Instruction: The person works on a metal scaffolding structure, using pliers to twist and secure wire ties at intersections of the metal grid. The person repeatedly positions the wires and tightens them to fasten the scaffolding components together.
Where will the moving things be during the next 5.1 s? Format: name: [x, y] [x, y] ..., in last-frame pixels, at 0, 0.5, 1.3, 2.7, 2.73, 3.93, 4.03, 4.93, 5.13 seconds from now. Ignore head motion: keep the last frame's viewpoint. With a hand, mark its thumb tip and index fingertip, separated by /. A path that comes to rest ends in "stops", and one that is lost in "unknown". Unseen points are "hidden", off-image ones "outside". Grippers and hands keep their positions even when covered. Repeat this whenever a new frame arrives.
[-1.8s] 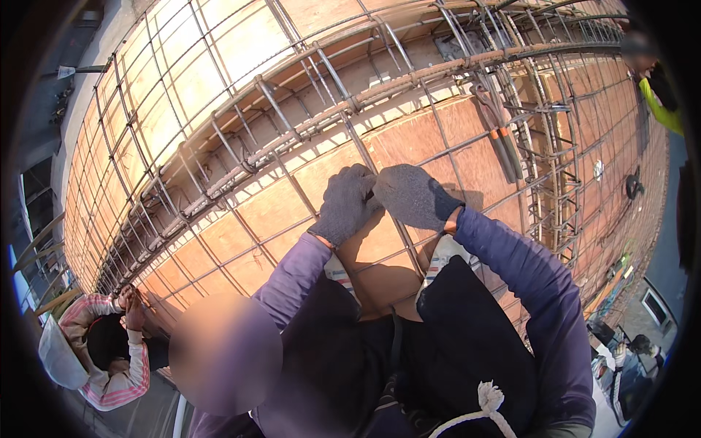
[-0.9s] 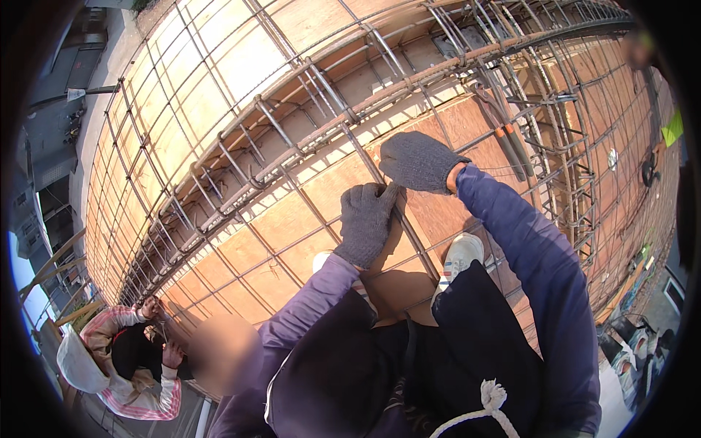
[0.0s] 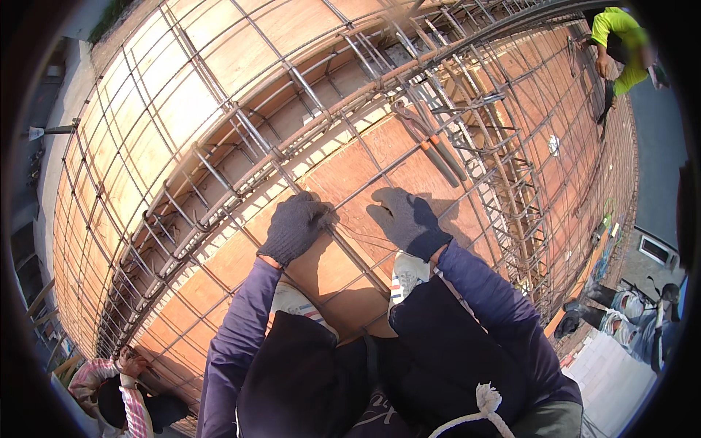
pliers with orange and black handles: [428, 141] [436, 139] [391, 200] [389, 233] [392, 230] [381, 240] [373, 245] [376, 239] [378, 238]
left hand: [328, 216]/[327, 212] [325, 222]/[341, 236] [346, 216]/[356, 214] [380, 196]/[396, 197] [382, 193]/[398, 195] [371, 199]/[389, 210] [368, 203]/[387, 211] [370, 204]/[384, 218] [373, 204]/[388, 215]
right hand: [375, 211]/[380, 192] [444, 163]/[449, 143] [413, 205]/[400, 187] [401, 279]/[404, 241] [411, 269]/[405, 231] [404, 268]/[409, 259] [392, 269]/[395, 278] [389, 249]/[395, 258] [383, 249]/[399, 261]

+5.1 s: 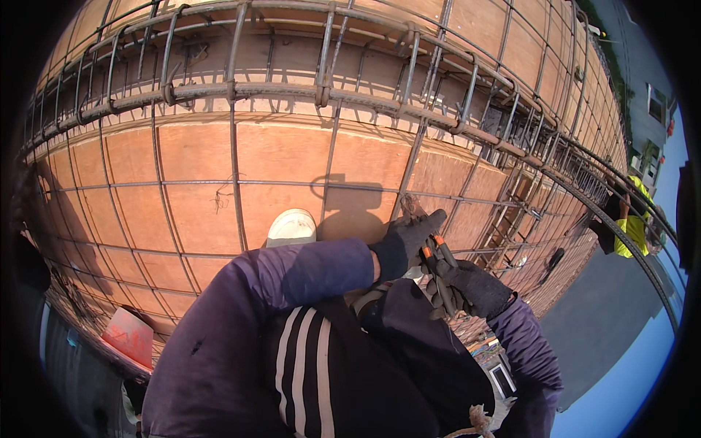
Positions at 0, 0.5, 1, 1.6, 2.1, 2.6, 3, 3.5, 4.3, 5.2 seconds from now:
pliers with orange and black handles: [432, 244] [420, 253] [434, 252] [473, 214] stops
thin metal tie wire: hidden hidden [418, 228] [376, 235] [394, 209] [396, 189] [373, 237] [376, 230] [403, 232] [392, 252]
left hand: [438, 213]/[435, 228] [435, 225]/[429, 239] [411, 230]/[416, 228] [361, 187]/[366, 188] [390, 188]/[390, 174] [379, 163]/[383, 149] [356, 209]/[364, 200] [363, 196]/[365, 191] [376, 225]/[381, 204] [385, 226]/[377, 229]
right hand: [441, 260]/[428, 271] [411, 269]/[411, 284] [434, 273]/[435, 261] [450, 231]/[468, 219] [397, 245]/[402, 227] [400, 220]/[399, 202] [384, 259]/[374, 254] [391, 250]/[386, 240] [421, 249]/[423, 245] [392, 289]/[398, 276]

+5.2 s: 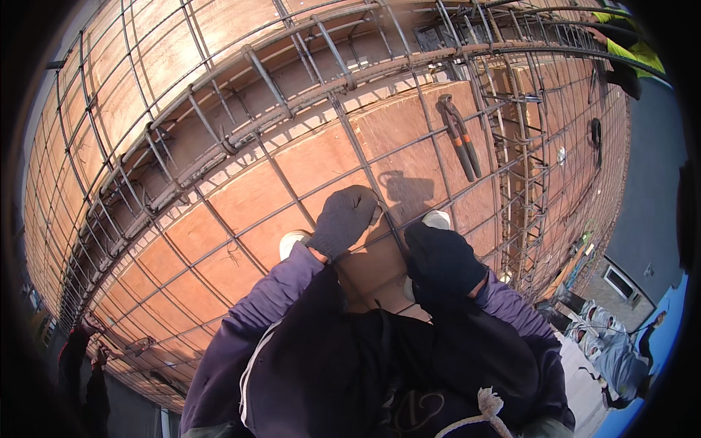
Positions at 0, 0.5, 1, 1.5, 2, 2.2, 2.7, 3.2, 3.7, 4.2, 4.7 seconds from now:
thin metal tie wire: [395, 222] [418, 225] [403, 208] [403, 213] [402, 234] [402, 236] [402, 235] [394, 248] [395, 240] [387, 238] [385, 225]
left hand: [375, 203]/[373, 209] [382, 214]/[374, 226] [386, 199]/[376, 221] [386, 200]/[378, 221] [385, 207]/[375, 223] [380, 236]/[378, 229] [381, 250]/[392, 243] [400, 231]/[401, 222] [395, 229]/[406, 214] [392, 252]/[390, 237] [378, 247]/[385, 229]
right hand: [415, 257]/[414, 242] [445, 281]/[446, 268] [428, 253]/[424, 243] [421, 256]/[419, 246] [426, 272]/[421, 263] [427, 266]/[424, 258] [421, 248]/[414, 241] [394, 281]/[389, 276] [381, 283]/[369, 274] [401, 240]/[390, 233] [401, 231]/[388, 226]

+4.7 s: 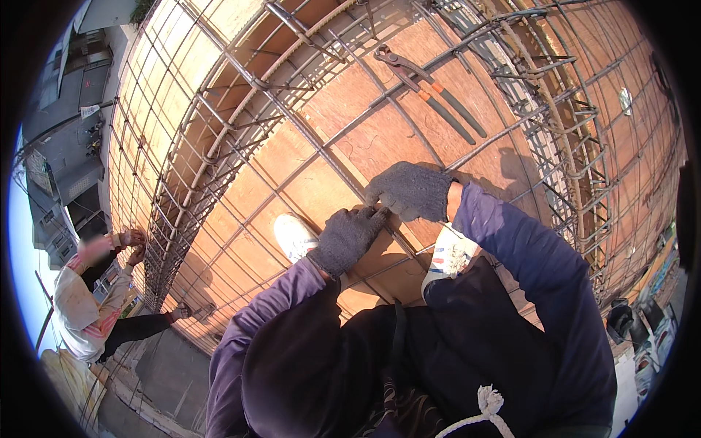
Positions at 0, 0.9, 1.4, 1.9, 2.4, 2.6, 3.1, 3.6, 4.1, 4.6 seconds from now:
pliers with orange and black handles: [429, 91] [429, 91] [429, 91] [429, 91] [438, 87] [454, 92] [442, 198] [438, 210] [448, 210] [419, 239]
thin metal tie wire: [375, 206] [385, 225] [383, 230] [396, 250] [407, 230] [411, 225] [428, 207] [439, 214] [434, 217] hidden
left hand: [374, 230]/[383, 210] [378, 215]/[378, 205] [368, 211]/[381, 222] [376, 230]/[380, 233] [381, 200]/[391, 214] [399, 198]/[401, 206] [409, 204]/[422, 195] [414, 201]/[430, 190] [410, 202]/[429, 194] [418, 194]/[426, 204]
right hand: [384, 212]/[371, 207] [397, 258]/[400, 250] [392, 253]/[396, 249] [436, 123]/[454, 93] [459, 115]/[459, 93] [463, 127]/[462, 113] [460, 216]/[453, 177] [457, 224]/[447, 187] [465, 222]/[446, 188] [428, 280]/[438, 237]

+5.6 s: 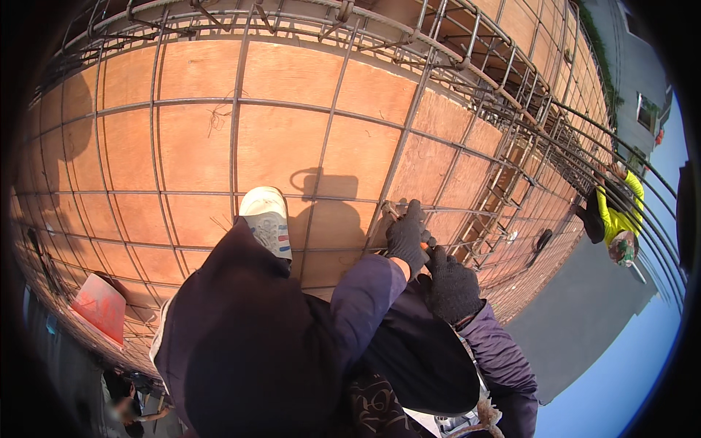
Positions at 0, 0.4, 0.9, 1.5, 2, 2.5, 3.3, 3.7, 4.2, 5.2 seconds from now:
pliers with orange and black handles: [425, 242] [408, 250] [417, 244] [418, 245] [416, 246] [417, 247] [420, 248] [425, 243] [426, 242] [476, 235]
left hand: [416, 202]/[420, 218] [405, 204]/[409, 218] [410, 205]/[414, 221] [414, 207]/[418, 221] [411, 209]/[416, 223] [407, 212]/[419, 226] [415, 213]/[421, 225] [422, 211]/[420, 220] [420, 212]/[419, 221] [427, 161]/[431, 161]
right hand: [424, 273]/[437, 262] [415, 264]/[409, 280] [415, 278]/[438, 249] [418, 272]/[445, 237] [426, 259]/[417, 275] [430, 254]/[439, 255] [431, 255]/[438, 257] [429, 270]/[453, 236] [428, 269]/[439, 263] [479, 261]/[475, 238]

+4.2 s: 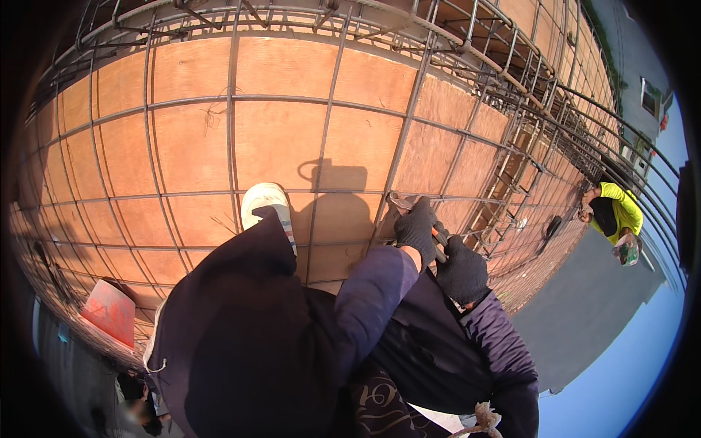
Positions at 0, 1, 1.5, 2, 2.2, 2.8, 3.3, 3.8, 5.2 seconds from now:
pliers with orange and black handles: [434, 232] [485, 225] [506, 181] [477, 163] [509, 123] hidden hidden hidden hidden
thin metal tie wire: hidden [426, 140] [347, 71] [362, 35] [402, 57] [374, 22] [384, 45] [457, 49] [475, 36]
left hand: [426, 201]/[426, 211] [432, 149]/[436, 149] [353, 82]/[363, 76] outside outside outside [361, 3]/outside [422, 44]/[420, 31] [441, 28]/[428, 21]
right hand: [437, 260]/[448, 253] [488, 252]/[483, 227] [495, 203]/[506, 194] [473, 147]/[483, 142] [428, 77]/[417, 78] [397, 50]/[367, 55] [417, 86]/[406, 76] [488, 86]/[480, 64] [513, 61]/[508, 48]

